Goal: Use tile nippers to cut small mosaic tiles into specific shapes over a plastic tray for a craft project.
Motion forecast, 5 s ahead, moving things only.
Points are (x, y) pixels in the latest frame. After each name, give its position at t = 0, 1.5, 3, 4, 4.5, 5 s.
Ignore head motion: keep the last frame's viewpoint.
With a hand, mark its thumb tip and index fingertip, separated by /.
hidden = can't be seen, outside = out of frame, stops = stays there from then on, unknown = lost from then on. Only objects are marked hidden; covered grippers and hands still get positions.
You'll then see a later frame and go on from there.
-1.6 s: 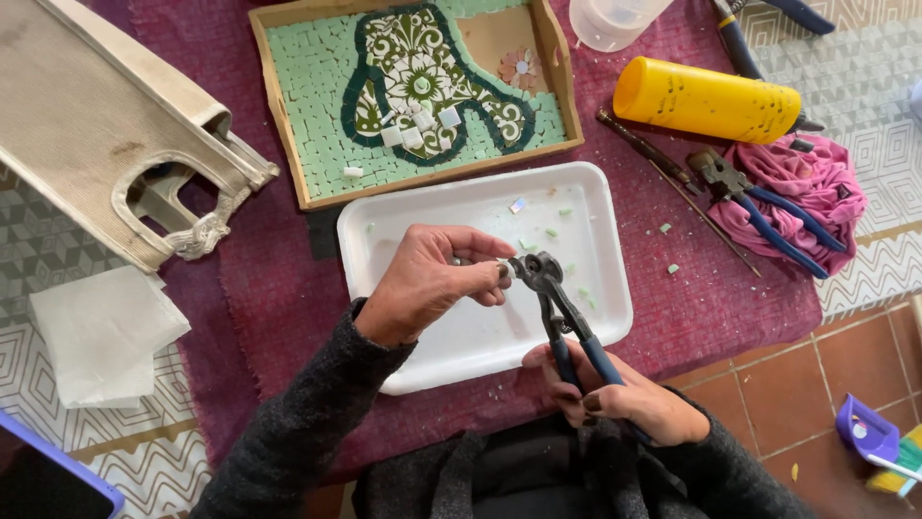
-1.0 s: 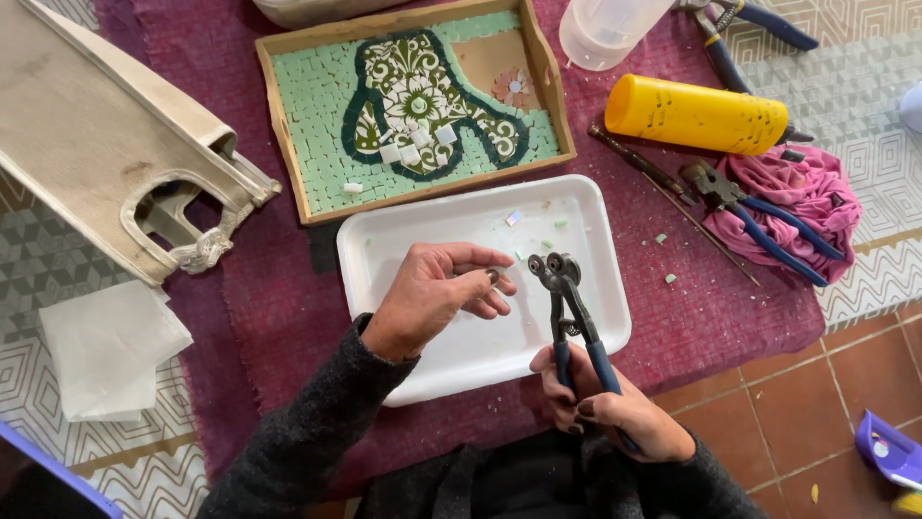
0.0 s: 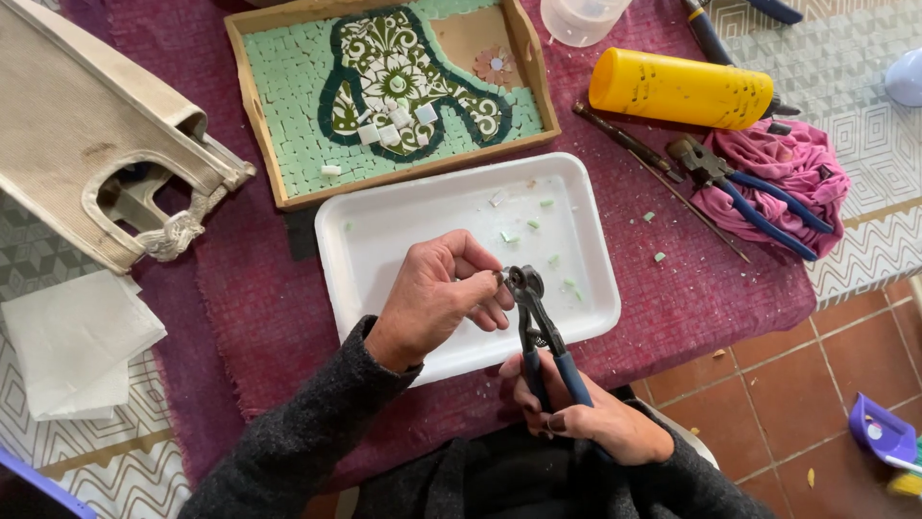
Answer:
blue-handled wheeled tile nippers: (542, 333) (546, 326) (554, 332) (574, 322) stops
left hand: (492, 283)/(495, 277) (500, 283)/(505, 273) (507, 288)/(509, 277) (497, 279)/(510, 265) (498, 278)/(514, 254) (493, 261)/(515, 253)
right hand: (567, 428)/(505, 371) (568, 424)/(527, 393) (583, 431)/(521, 387) (598, 424)/(547, 385) (606, 422)/(546, 371) (602, 422)/(542, 374)

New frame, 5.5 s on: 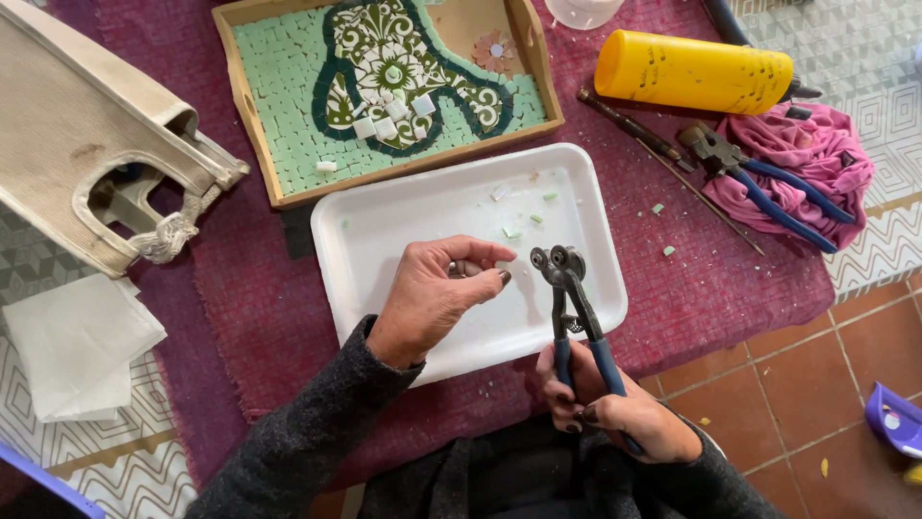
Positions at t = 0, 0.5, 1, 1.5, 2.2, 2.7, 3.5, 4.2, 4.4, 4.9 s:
blue-handled wheeled tile nippers: (575, 317) (572, 319) (568, 322) (551, 335) (549, 339) (550, 342) (551, 346) (551, 345) (550, 346) (566, 325)
small pale green mosaic tile: (504, 267) (509, 258) (513, 269) (512, 282) (505, 292) (505, 293) (508, 296) (507, 297) (507, 296) (509, 274)
left hand: (505, 283)/(515, 262) (495, 274)/(494, 258) (502, 283)/(505, 270) (503, 289)/(509, 277) (493, 297)/(500, 288) (492, 298)/(498, 291) (493, 301)/(501, 295) (493, 302)/(501, 296) (492, 302)/(501, 293) (500, 288)/(513, 267)
right hand: (599, 421)/(542, 373) (602, 423)/(541, 373) (598, 424)/(537, 378) (588, 432)/(525, 393) (592, 436)/(522, 393) (595, 438)/(524, 393) (592, 442)/(524, 399) (594, 442)/(520, 397) (594, 441)/(524, 398) (595, 419)/(542, 387)

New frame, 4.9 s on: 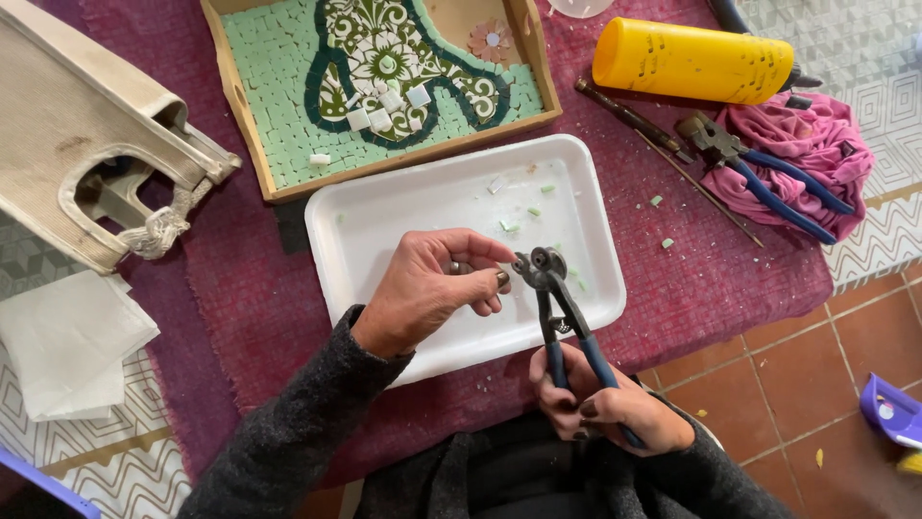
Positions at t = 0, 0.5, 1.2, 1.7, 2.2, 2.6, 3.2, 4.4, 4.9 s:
blue-handled wheeled tile nippers: (565, 320) (567, 318) (560, 322) (549, 330) (549, 331) (550, 335) (546, 336) (564, 322) (567, 321)
small pale green mosaic tile: (507, 268) (500, 265) (510, 269) (510, 278) (508, 281) (506, 283) (502, 286) (505, 263) (508, 261)
left hand: (499, 282)/(512, 261) (491, 277)/(509, 249) (503, 284)/(500, 272) (501, 297)/(500, 283) (497, 295)/(503, 280) (494, 296)/(495, 281) (498, 303)/(491, 285) (494, 278)/(508, 256) (489, 248)/(510, 253)
right hand: (593, 415)/(541, 383) (596, 416)/(546, 381) (594, 422)/(535, 379) (590, 427)/(521, 382) (591, 429)/(520, 382) (590, 429)/(513, 387) (585, 429)/(515, 386) (593, 416)/(536, 382) (596, 417)/(540, 380)

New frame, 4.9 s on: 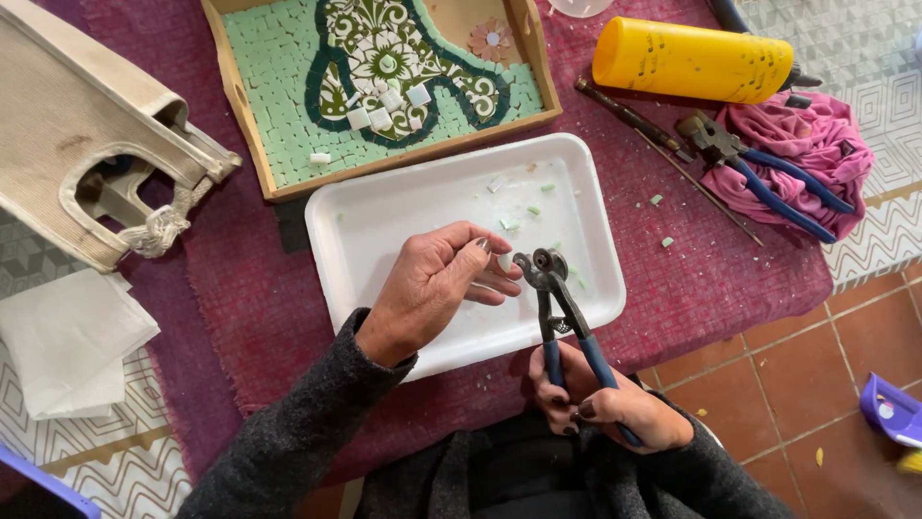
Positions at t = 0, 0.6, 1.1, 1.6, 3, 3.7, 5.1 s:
blue-handled wheeled tile nippers: (565, 320) (561, 323) (551, 330) stops
small pale green mosaic tile: (506, 261) (507, 268) (500, 276) stops
left hand: (486, 247)/(507, 252) (499, 277)/(505, 270) (493, 292)/(503, 274) stops
right hand: (594, 416)/(538, 380) (594, 420)/(533, 380) (590, 427)/(532, 389) (579, 427)/(520, 379) (583, 431)/(512, 369) (578, 426)/(511, 368) (585, 413)/(522, 362)

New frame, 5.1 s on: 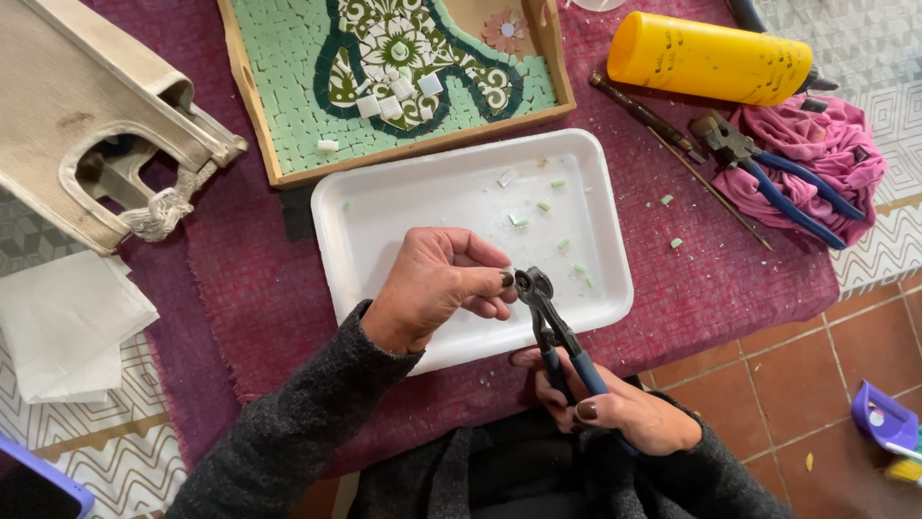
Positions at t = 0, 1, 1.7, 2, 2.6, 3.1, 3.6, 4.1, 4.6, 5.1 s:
right hand: (590, 415)/(527, 360) (589, 418)/(530, 377) (585, 419)/(528, 375) (580, 416)/(526, 378) (588, 434)/(520, 371) (595, 439)/(523, 376) (586, 431)/(525, 373) (577, 411)/(525, 379) (586, 433)/(515, 370) (580, 425)/(521, 379)

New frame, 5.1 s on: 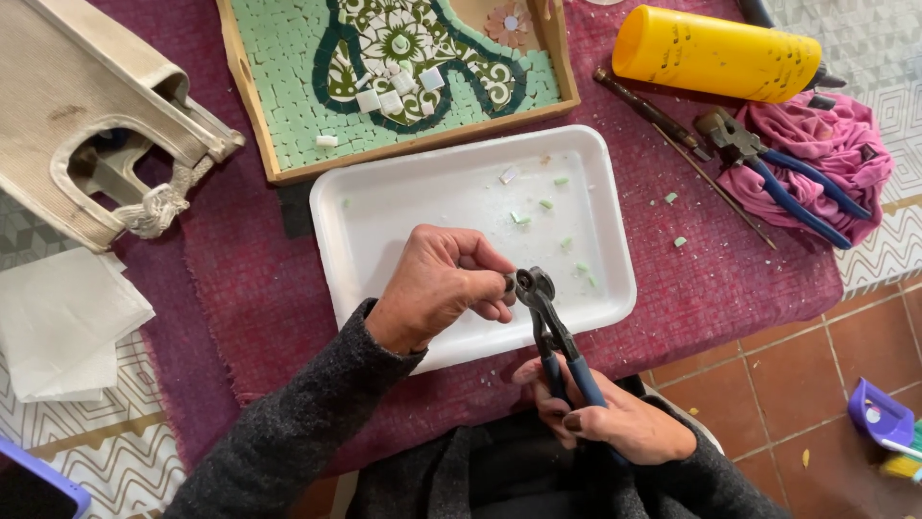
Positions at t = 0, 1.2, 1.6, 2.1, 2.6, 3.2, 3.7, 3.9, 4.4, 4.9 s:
blue-handled wheeled tile nippers: (553, 334) (551, 335) (550, 335) (552, 333) (573, 322) (588, 311) (581, 312) (582, 313) (574, 319) (556, 331)
small pale green mosaic tile: (511, 278) (513, 280) (514, 278) (514, 277) (513, 271) (509, 258) (515, 255) (516, 256) (512, 257) (519, 272)
left hand: (501, 287)/(510, 279) (506, 289)/(506, 278) (505, 287)/(507, 280) (504, 287)/(506, 280) (510, 289)/(526, 251) (491, 269)/(515, 249) (503, 255)/(520, 245) (509, 271)/(519, 250) (512, 275)/(511, 254) (515, 288)/(513, 273)
right hand: (581, 424)/(521, 377) (581, 430)/(510, 370) (585, 433)/(513, 380) (583, 427)/(521, 387) (584, 411)/(549, 382) (603, 407)/(556, 363) (603, 410)/(550, 367) (602, 411)/(551, 366) (600, 417)/(548, 374) (583, 425)/(525, 384)

